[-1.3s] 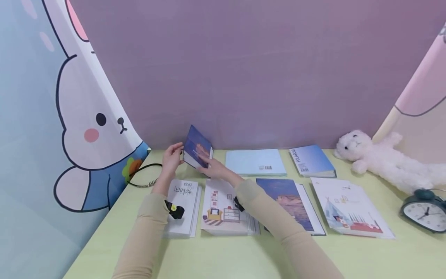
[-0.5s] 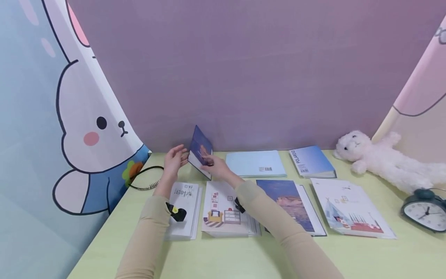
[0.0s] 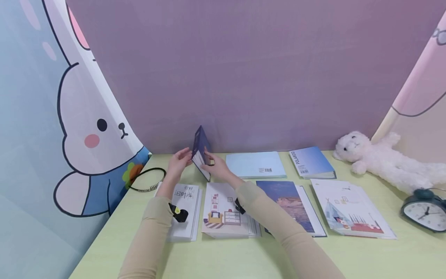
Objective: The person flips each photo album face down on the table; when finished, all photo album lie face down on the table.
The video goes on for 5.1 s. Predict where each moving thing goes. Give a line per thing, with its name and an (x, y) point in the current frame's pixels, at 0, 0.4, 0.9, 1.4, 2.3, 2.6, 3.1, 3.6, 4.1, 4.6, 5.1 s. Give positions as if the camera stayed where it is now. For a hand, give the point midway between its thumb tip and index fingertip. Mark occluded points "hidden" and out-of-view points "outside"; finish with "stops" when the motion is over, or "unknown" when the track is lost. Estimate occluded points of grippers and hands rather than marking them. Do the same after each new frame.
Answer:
dark blue sunset photo album: (201, 153) (201, 153) (201, 153) (203, 153) (202, 154) (202, 155) (200, 157) (199, 160) (198, 164) stops
left hand: (188, 152) (190, 154) (192, 158) (194, 161) (192, 163) (191, 167) (189, 171) stops
right hand: (201, 158) (202, 155) (200, 154) (203, 147) (205, 150) (207, 151) (210, 155) (210, 165) (207, 174) stops

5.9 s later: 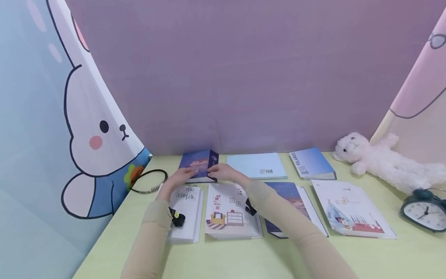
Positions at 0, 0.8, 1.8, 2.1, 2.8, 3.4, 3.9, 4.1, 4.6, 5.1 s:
white photo album with tent illustration: (351, 208) (351, 208) (351, 208) (351, 208) (347, 209) (347, 208) (345, 207) (344, 205) (341, 203) (338, 197)
left hand: (194, 170) (229, 164) (292, 188) (308, 194) (318, 210) (323, 214) (318, 207) (317, 206) (316, 205) (322, 195)
right hand: (207, 172) (264, 172) (326, 209) (330, 214) (333, 221) (337, 221) (337, 220) (336, 218) (337, 211) (337, 200)

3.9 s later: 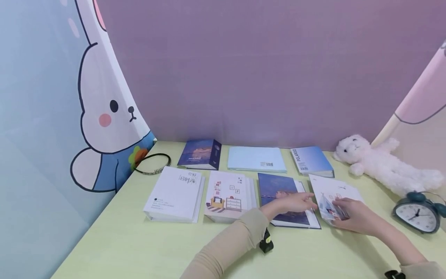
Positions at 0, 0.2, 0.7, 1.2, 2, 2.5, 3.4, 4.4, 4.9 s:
white photo album with tent illustration: (340, 201) (339, 200) (337, 197) (335, 192) (330, 186) (334, 184) (343, 187) (348, 195) (348, 200)
left hand: (314, 201) (313, 200) (313, 199) (320, 190) (320, 189) (325, 187) (336, 194) (331, 210) (331, 211)
right hand: (331, 214) (331, 213) (332, 206) (334, 195) (335, 186) (341, 181) (360, 178) (377, 188) (376, 200)

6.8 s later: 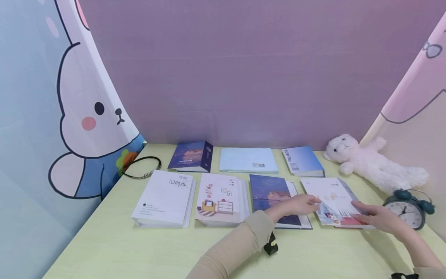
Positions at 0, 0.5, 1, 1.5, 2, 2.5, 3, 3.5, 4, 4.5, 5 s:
dark blue sunset photo album: (278, 199) (278, 199) (278, 199) (278, 199) (278, 199) (278, 201) (274, 198) (275, 194) (271, 190) (267, 188) (266, 185)
left hand: (322, 205) (319, 202) (302, 191) (272, 182) (254, 182) (252, 184) (252, 185) (253, 176) (254, 171) stops
right hand: (352, 207) (353, 202) (329, 187) (300, 188) (284, 196) (282, 200) (278, 197) (275, 195) (271, 188) (267, 185) (272, 179)

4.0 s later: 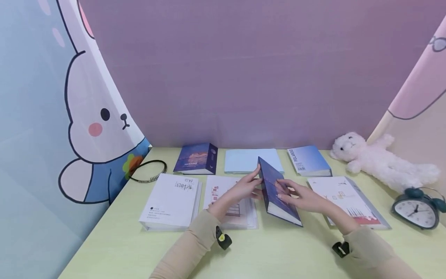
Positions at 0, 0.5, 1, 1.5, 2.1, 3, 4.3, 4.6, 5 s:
dark blue sunset photo album: (277, 191) (274, 190) (273, 186) (279, 185) (286, 186) (297, 189) (290, 199) (287, 200) (286, 201)
left hand: (260, 172) (255, 171) (258, 170) (270, 172) (273, 181) (283, 195) (267, 198) stops
right hand: (277, 189) (274, 186) (278, 180) (283, 175) (291, 175) (305, 173) (304, 192) (303, 195) (299, 200)

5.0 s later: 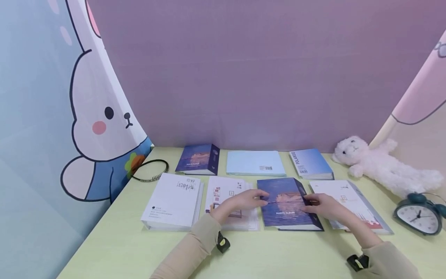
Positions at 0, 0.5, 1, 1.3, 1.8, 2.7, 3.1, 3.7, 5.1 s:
left hand: (267, 199) (268, 200) (268, 199) (268, 200) (268, 199) (234, 189) (214, 189) (208, 194) (212, 176)
right hand: (301, 203) (299, 201) (298, 200) (298, 201) (298, 201) (254, 192) (241, 198) (240, 204) (233, 194)

